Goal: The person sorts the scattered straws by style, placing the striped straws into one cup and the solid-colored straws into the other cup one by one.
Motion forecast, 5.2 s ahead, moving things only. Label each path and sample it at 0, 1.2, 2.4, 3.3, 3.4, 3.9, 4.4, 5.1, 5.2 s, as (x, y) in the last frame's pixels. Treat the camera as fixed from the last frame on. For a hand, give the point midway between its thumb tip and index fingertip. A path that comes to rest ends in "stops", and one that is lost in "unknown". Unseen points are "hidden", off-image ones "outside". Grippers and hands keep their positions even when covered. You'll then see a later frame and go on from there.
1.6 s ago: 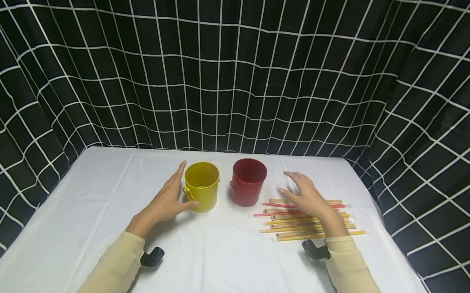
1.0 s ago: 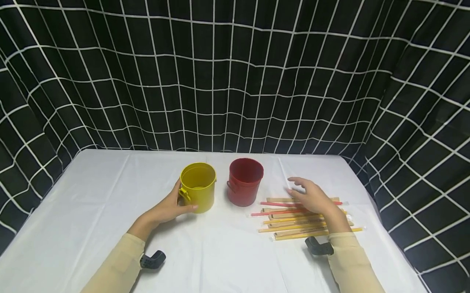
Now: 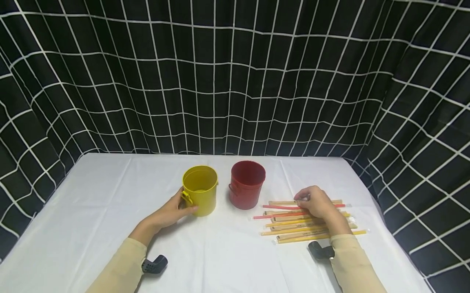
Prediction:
brown paper-wrapped straw: (304, 203) (312, 161) (258, 164) (233, 177) (231, 177) (216, 184) stops
right hand: (301, 197) (313, 159) (262, 163) (241, 175) (240, 174) (239, 176) (240, 175) (246, 173) (250, 171)

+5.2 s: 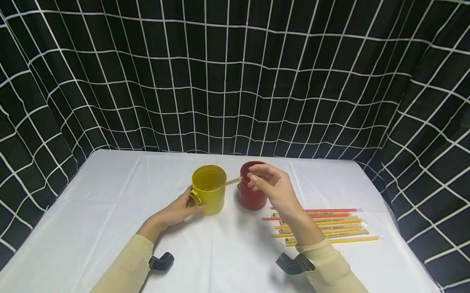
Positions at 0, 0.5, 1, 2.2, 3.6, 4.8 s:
brown paper-wrapped straw: (311, 215) (311, 215) (311, 215) (311, 215) (308, 209) (314, 187)
right hand: (260, 172) (294, 178) (305, 197) (307, 208) (307, 205) (315, 184)

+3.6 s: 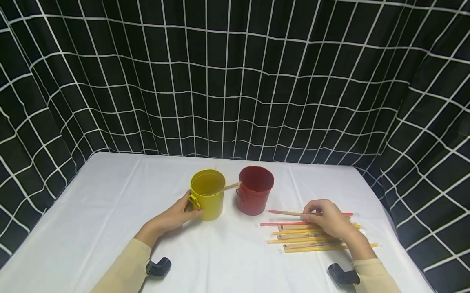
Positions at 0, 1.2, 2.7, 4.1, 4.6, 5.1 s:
brown paper-wrapped straw: (307, 215) (313, 192) (317, 191) (329, 170) (307, 156) (281, 167)
right hand: (306, 210) (313, 189) (316, 184) (328, 166) (308, 154) (285, 163)

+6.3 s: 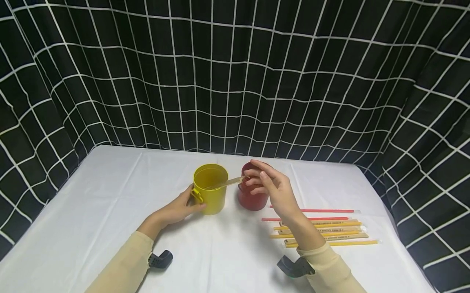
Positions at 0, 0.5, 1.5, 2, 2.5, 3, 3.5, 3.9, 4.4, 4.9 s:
brown paper-wrapped straw: (319, 223) (319, 223) (319, 223) (319, 223) (319, 223) (318, 222) (318, 222) (317, 215) (317, 196) (331, 186)
right hand: (263, 165) (274, 166) (306, 187) (306, 209) (308, 216) (309, 217) (309, 218) (308, 210) (313, 191) (329, 174)

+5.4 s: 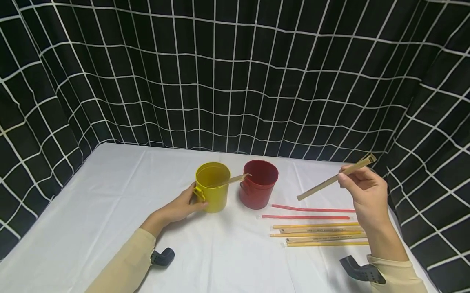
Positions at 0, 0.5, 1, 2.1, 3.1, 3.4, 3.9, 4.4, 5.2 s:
brown paper-wrapped straw: (337, 177) (329, 178) (317, 160) (281, 165) (259, 174) (252, 175) (231, 180) (227, 182) (227, 182)
right hand: (339, 171) (332, 170) (321, 154) (299, 157) (273, 168) (269, 171) (263, 172) (288, 174) (308, 221)

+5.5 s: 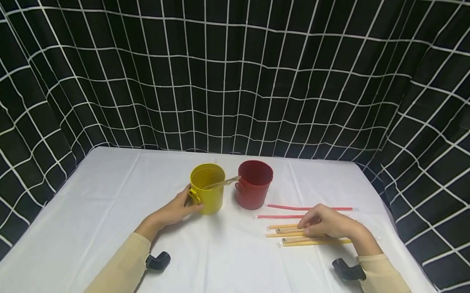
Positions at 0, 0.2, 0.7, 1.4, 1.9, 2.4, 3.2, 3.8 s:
brown paper-wrapped straw: (316, 230) (316, 230) (316, 230) (313, 212) (309, 206) (309, 199) (317, 190) (325, 172)
right hand: (305, 224) (305, 224) (306, 224) (303, 205) (303, 198) (307, 192) (318, 187) (328, 167)

